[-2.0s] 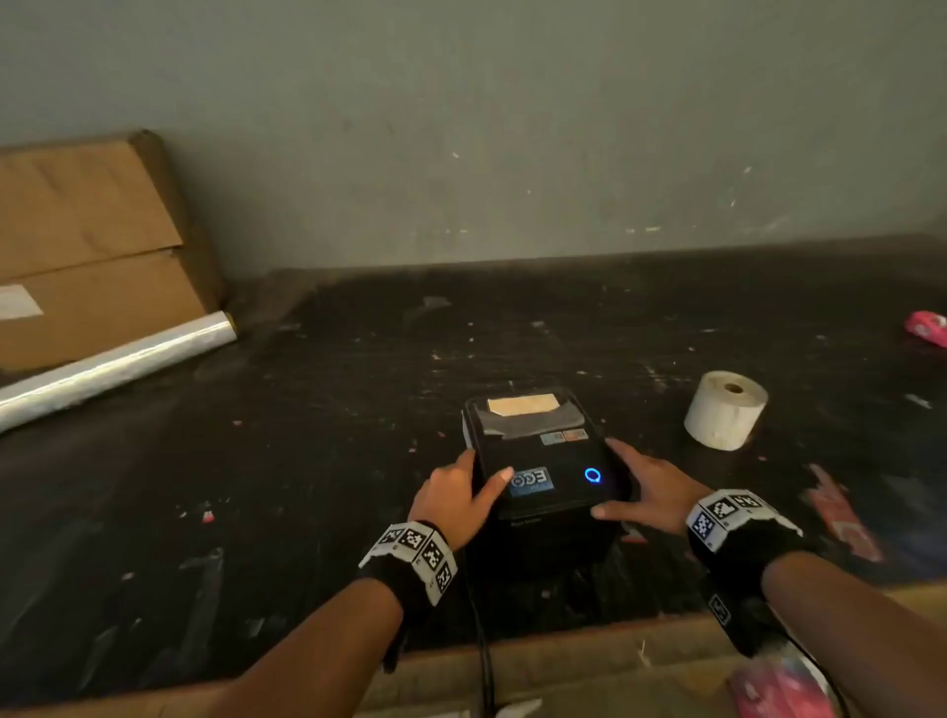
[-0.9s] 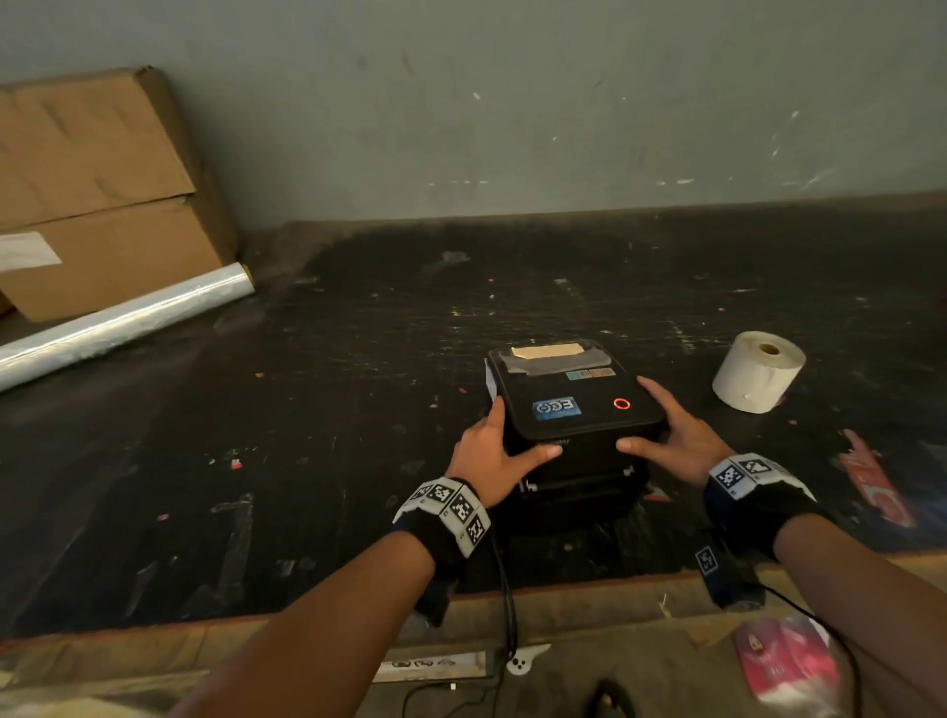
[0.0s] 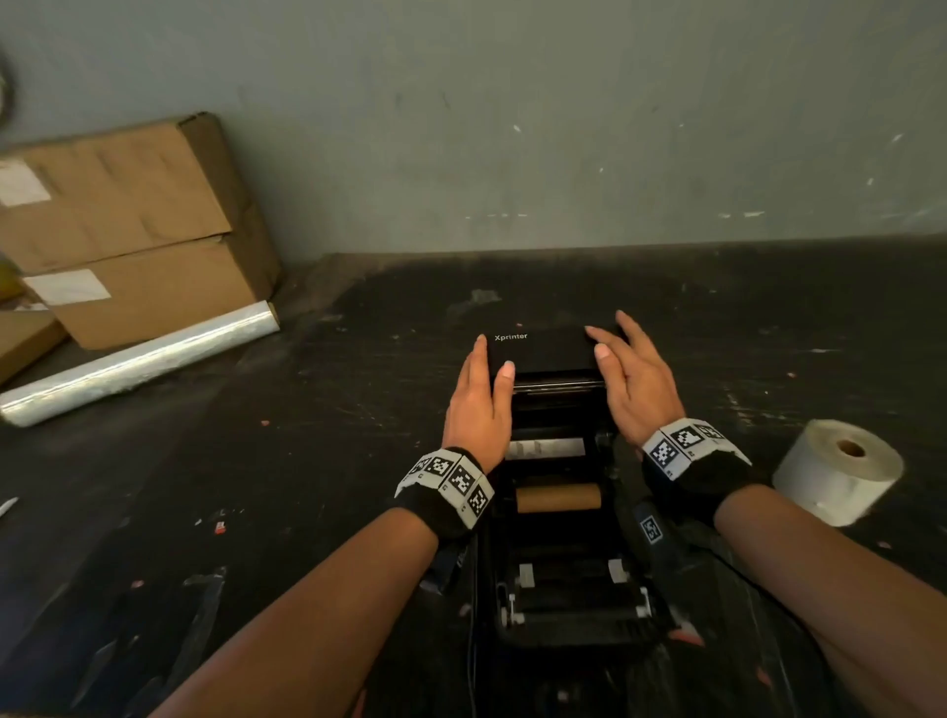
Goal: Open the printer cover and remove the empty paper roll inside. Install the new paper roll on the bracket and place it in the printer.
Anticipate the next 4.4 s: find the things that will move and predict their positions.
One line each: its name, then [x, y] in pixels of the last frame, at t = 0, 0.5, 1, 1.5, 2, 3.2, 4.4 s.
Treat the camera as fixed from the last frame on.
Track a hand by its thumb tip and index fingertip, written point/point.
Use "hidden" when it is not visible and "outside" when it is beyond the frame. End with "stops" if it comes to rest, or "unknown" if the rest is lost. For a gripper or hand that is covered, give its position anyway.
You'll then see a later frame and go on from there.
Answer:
empty brown cardboard core: [558, 497] [558, 497] [558, 497] [558, 496] [612, 464] [901, 485] [788, 543]
black roll spindle with flange: [605, 497] [605, 497] [605, 497] [604, 493] [672, 464] outside [926, 546]
black detachable spindle end plate: [513, 499] [513, 499] [513, 499] [514, 496] [551, 455] hidden hidden
left hand: [508, 364]/[482, 333] [503, 339]/[479, 321] [511, 456]/[484, 418] [519, 492]/[509, 479] [562, 434]/[562, 457] [756, 544]/[719, 533] [777, 556]/[752, 540]
right hand: [601, 347]/[589, 326] [592, 327]/[583, 313] [645, 395]/[641, 388] [594, 523]/[599, 470] [686, 484]/[677, 435] outside outside

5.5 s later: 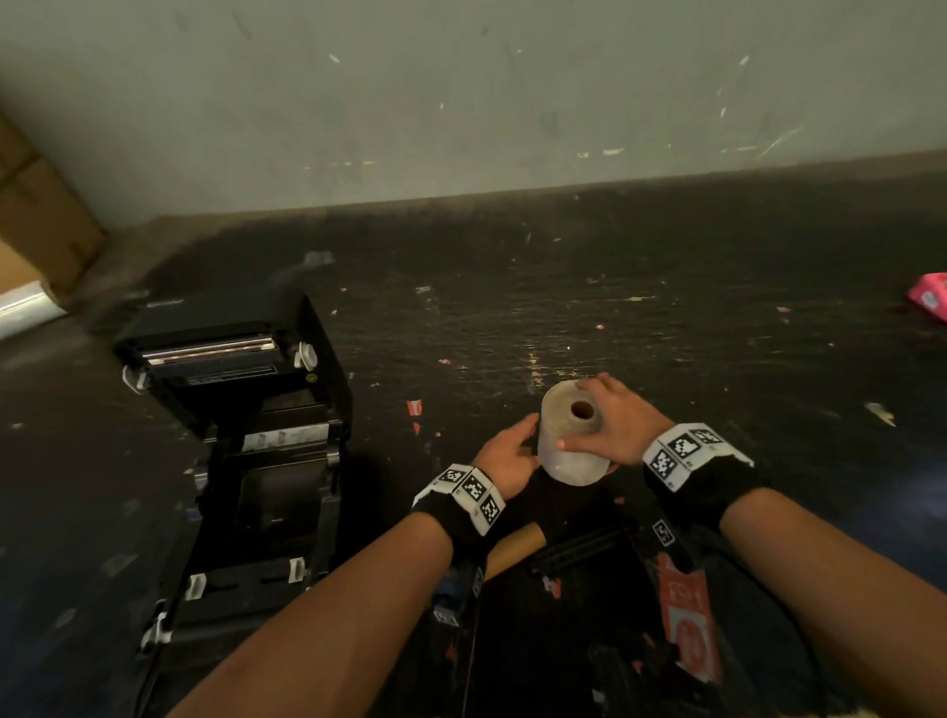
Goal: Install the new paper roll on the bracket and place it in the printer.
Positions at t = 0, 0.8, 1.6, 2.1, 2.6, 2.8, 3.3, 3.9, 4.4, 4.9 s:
white paper roll: [574, 432] [574, 385] [519, 387] [505, 387] [476, 443] [477, 447] [496, 454] [493, 460] [479, 427] [348, 414]
black roll spindle with flange: [584, 546] [584, 546] [584, 546] [584, 546] [584, 546] [584, 546] [584, 546] [587, 543] [630, 442] [484, 401]
small white sticker tab: hidden [587, 371] [525, 367] [529, 382] [591, 438] [596, 456] stops
left hand: [542, 461]/[544, 415] [545, 358]/[524, 340] [505, 349]/[488, 330] [486, 354]/[471, 343] [470, 416]/[453, 398] [472, 421]/[459, 402] [501, 445]/[480, 401] [498, 459]/[475, 411] [472, 414]/[451, 378] [291, 411]/[300, 376]
right hand: [556, 444]/[576, 384] [606, 344]/[580, 354] [514, 366]/[506, 355] [543, 368]/[535, 369] [596, 437]/[594, 426] [598, 460]/[599, 448] [614, 474]/[627, 482] [625, 530]/[621, 513] [674, 443]/[677, 419] [532, 406]/[533, 380]

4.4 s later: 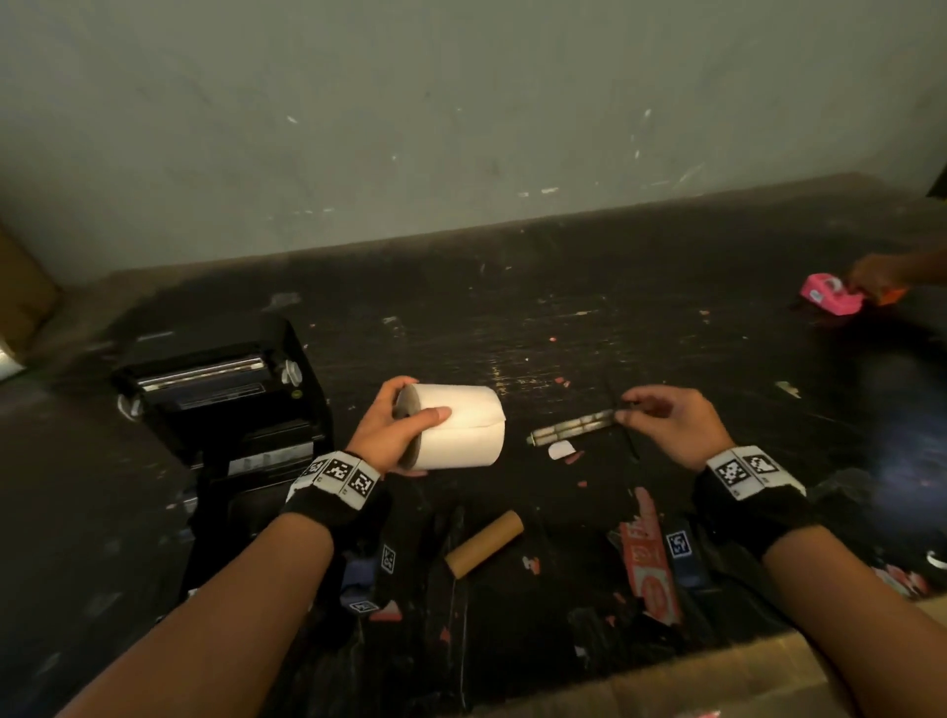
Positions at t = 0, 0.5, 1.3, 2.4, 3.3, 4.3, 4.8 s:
white paper roll: [453, 426] [324, 421] [209, 473] [498, 452] [591, 454] [502, 412] [390, 430]
black roll spindle with flange: [583, 423] [455, 392] [326, 466] [556, 428] [645, 435] [558, 397] [459, 412]
black detachable spindle end plate: hidden hidden hidden hidden [446, 512] [434, 407] [326, 430]
left hand: [446, 410]/[424, 384] [289, 410]/[293, 383] [152, 463]/[189, 421] [468, 437]/[463, 405] [452, 529]/[430, 508] [417, 405]/[432, 384] [310, 415]/[338, 403]
right hand: [617, 417]/[618, 398] [495, 389]/[494, 367] [353, 478]/[351, 440] [516, 442]/[533, 398] [614, 451]/[617, 412] [519, 402]/[528, 377] [393, 426]/[434, 383]

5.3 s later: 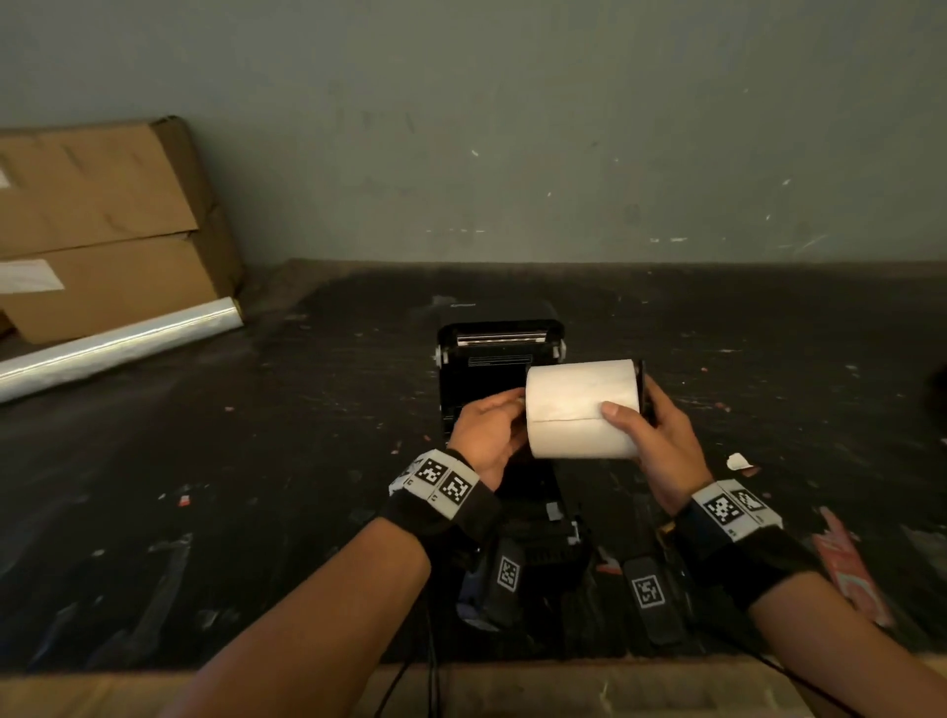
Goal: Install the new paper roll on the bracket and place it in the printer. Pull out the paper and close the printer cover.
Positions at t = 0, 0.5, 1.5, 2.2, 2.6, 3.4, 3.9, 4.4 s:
white paper roll: [582, 409] [510, 422] [509, 404] [498, 430] [506, 443] [510, 456] stops
black roll spindle with flange: [641, 397] [565, 410] [555, 394] [542, 426] [548, 438] [551, 450] [551, 449] hidden
black detachable spindle end plate: [524, 412] [452, 430] [460, 411] [455, 430] [464, 442] [470, 454] [469, 454] hidden
left hand: [520, 399]/[536, 388] [469, 419]/[474, 406] [476, 408]/[463, 380] [473, 434]/[458, 396] [486, 448]/[464, 410] [489, 466]/[465, 421] [489, 468]/[462, 435] [485, 488]/[470, 474]
right hand: [601, 406]/[621, 367] [564, 384]/[541, 379] [555, 389]/[548, 387] [547, 436]/[540, 425] [550, 447]/[540, 436] [552, 455]/[546, 445] [532, 465]/[551, 468] [542, 476]/[555, 489]

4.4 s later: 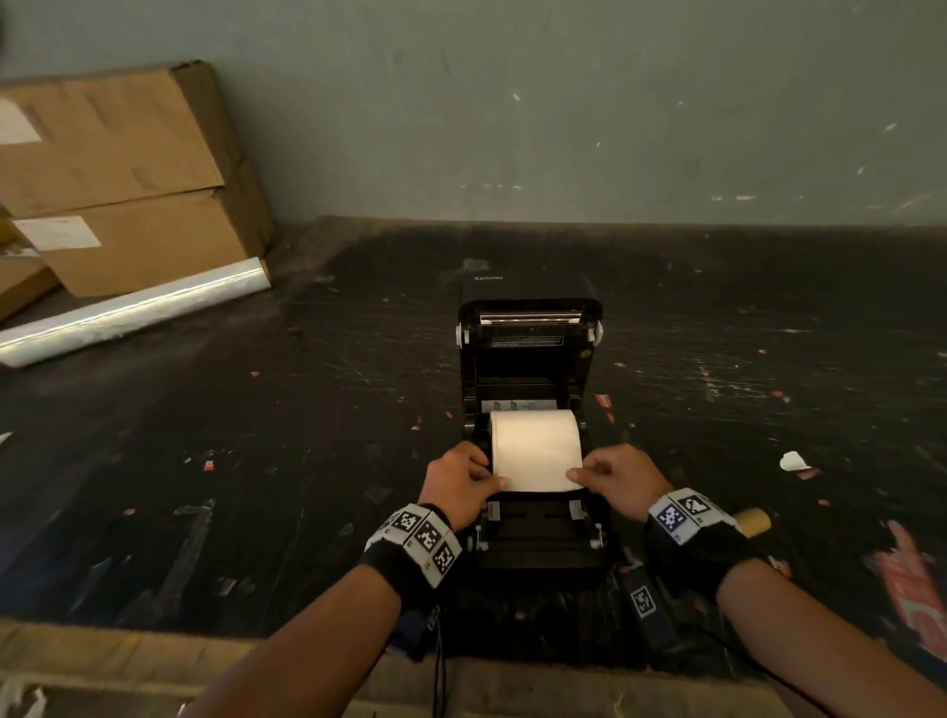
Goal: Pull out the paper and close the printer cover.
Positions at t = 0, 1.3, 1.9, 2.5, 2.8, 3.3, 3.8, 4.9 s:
white paper roll: [536, 450] [532, 451] [532, 452] [529, 451] [525, 455] [514, 460] [509, 476] [513, 650]
left hand: [504, 479]/[488, 462] [505, 483]/[497, 488] [503, 478]/[494, 477] [501, 489]/[497, 488] [504, 489]/[493, 469] [521, 554]/[522, 526] [506, 582]/[510, 575] [489, 340]/[487, 339]
right hand: [567, 471]/[579, 486] [564, 490]/[579, 506] [566, 490]/[570, 497] [565, 486]/[568, 486] [577, 483]/[580, 479] [567, 537]/[560, 542] [571, 594]/[573, 592] [588, 379]/[592, 382]

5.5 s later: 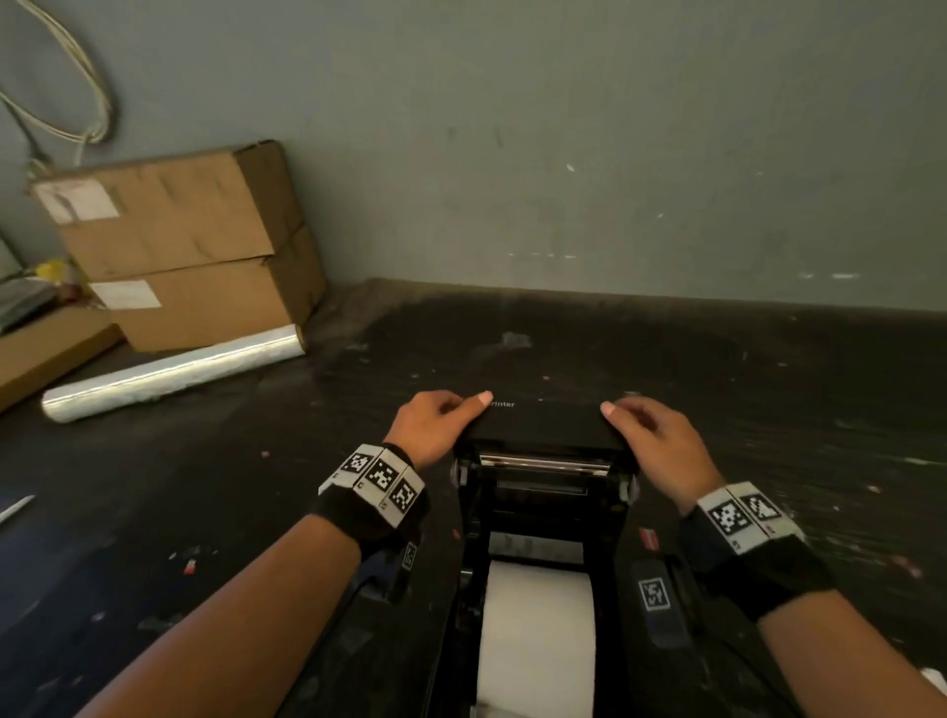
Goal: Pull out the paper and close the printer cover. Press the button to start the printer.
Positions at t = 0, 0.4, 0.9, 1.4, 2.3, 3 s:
black printer cover: [545, 452] [549, 497] [539, 657] [532, 685] [525, 695] [525, 695]
left hand: [489, 390]/[479, 413] [473, 461]/[473, 462] outside/[439, 613] outside/[452, 645] outside/[439, 638] outside/[441, 639]
right hand: [599, 404]/[604, 407] [619, 476]/[628, 470] outside/[642, 666] outside/[655, 689] outside/[656, 704] outside/[655, 704]

